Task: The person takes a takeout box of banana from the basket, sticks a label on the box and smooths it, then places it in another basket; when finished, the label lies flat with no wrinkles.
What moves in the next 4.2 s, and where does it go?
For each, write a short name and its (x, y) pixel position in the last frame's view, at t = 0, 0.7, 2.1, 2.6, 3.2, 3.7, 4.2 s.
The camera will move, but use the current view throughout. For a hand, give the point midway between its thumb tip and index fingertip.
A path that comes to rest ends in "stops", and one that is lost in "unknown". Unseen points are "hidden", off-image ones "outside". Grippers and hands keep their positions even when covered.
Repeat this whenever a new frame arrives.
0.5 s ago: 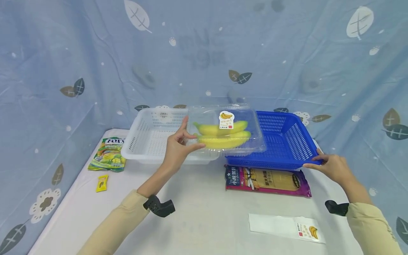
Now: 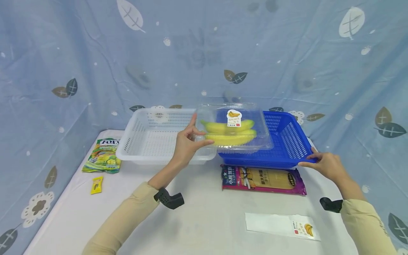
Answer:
clear plastic takeout box of bananas with label: (233, 130) (249, 132) (257, 136) stops
left hand: (210, 137) (232, 136) (247, 135) (246, 142) (243, 141) stops

